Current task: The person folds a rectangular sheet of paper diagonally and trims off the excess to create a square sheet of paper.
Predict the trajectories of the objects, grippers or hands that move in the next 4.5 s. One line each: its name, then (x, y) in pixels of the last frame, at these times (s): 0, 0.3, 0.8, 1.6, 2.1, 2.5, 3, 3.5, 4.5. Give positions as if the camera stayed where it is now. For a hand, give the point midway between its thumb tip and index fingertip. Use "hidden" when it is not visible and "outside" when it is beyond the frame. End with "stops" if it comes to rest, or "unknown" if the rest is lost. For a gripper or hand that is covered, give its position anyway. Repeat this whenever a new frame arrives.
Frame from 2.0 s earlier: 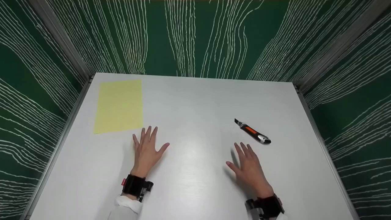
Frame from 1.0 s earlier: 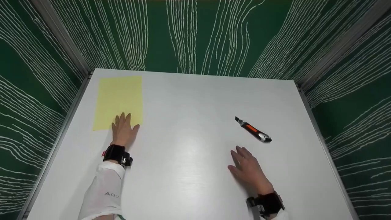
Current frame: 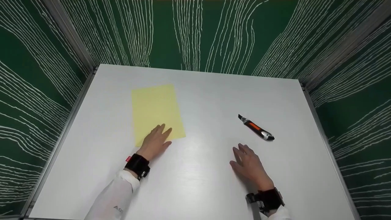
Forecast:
yellow sheet of paper: (157, 112) (165, 118) (179, 125) (190, 134) (195, 135) (197, 134) (196, 134) (195, 133) (196, 130)
left hand: (179, 134) (185, 139) (199, 148) (212, 159) (202, 154) (203, 152) (197, 146) stops
right hand: (241, 154) (240, 153) (235, 150) (222, 150) (225, 148) (225, 154) (226, 150) (229, 149) (228, 147)

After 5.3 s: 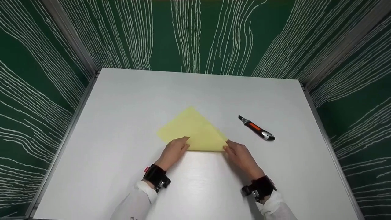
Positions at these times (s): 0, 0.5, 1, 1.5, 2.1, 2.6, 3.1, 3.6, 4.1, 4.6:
right hand: (232, 147) (231, 139) (220, 148) (214, 152) stops

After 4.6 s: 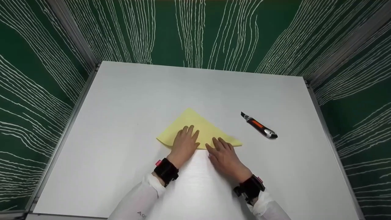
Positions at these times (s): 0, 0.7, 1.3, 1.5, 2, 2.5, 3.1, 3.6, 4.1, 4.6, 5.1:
left hand: (207, 137) (215, 157) (209, 155) (207, 155) stops
right hand: (216, 148) (218, 148) (218, 149) (218, 149) (219, 149) (217, 148) (211, 151) (216, 150) (227, 150) (236, 150) (244, 150)

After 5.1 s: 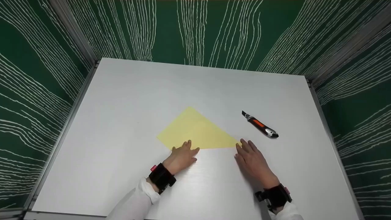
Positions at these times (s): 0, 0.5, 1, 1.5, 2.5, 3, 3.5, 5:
yellow sheet of paper: (195, 130) (196, 130) (196, 130) (195, 130) (196, 130) (196, 130) (197, 130) (212, 135)
left hand: (205, 153) (205, 153) (205, 153) (202, 150) (195, 144) (183, 134) (183, 134) (197, 130)
right hand: (245, 149) (248, 147) (249, 147) (249, 148) (239, 149) (240, 149) (241, 150) (242, 129)

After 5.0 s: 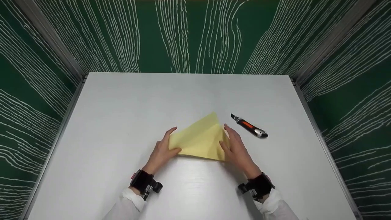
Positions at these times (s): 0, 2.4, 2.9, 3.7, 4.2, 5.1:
yellow sheet of paper: (202, 140) (213, 145) (211, 146) (207, 150) (213, 150) (208, 148)
left hand: (186, 137) (190, 136) (188, 141) (202, 146) (203, 146) (195, 138)

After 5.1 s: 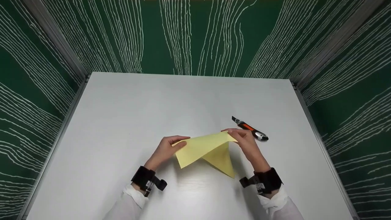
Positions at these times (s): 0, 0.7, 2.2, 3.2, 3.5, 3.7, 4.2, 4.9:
left hand: (196, 139) (186, 136) (196, 142) (197, 148) (202, 151) (206, 150) (202, 149) (205, 146)
right hand: (234, 130) (231, 132) (229, 134) (227, 134) (228, 134) (228, 136) (226, 135) (229, 132)

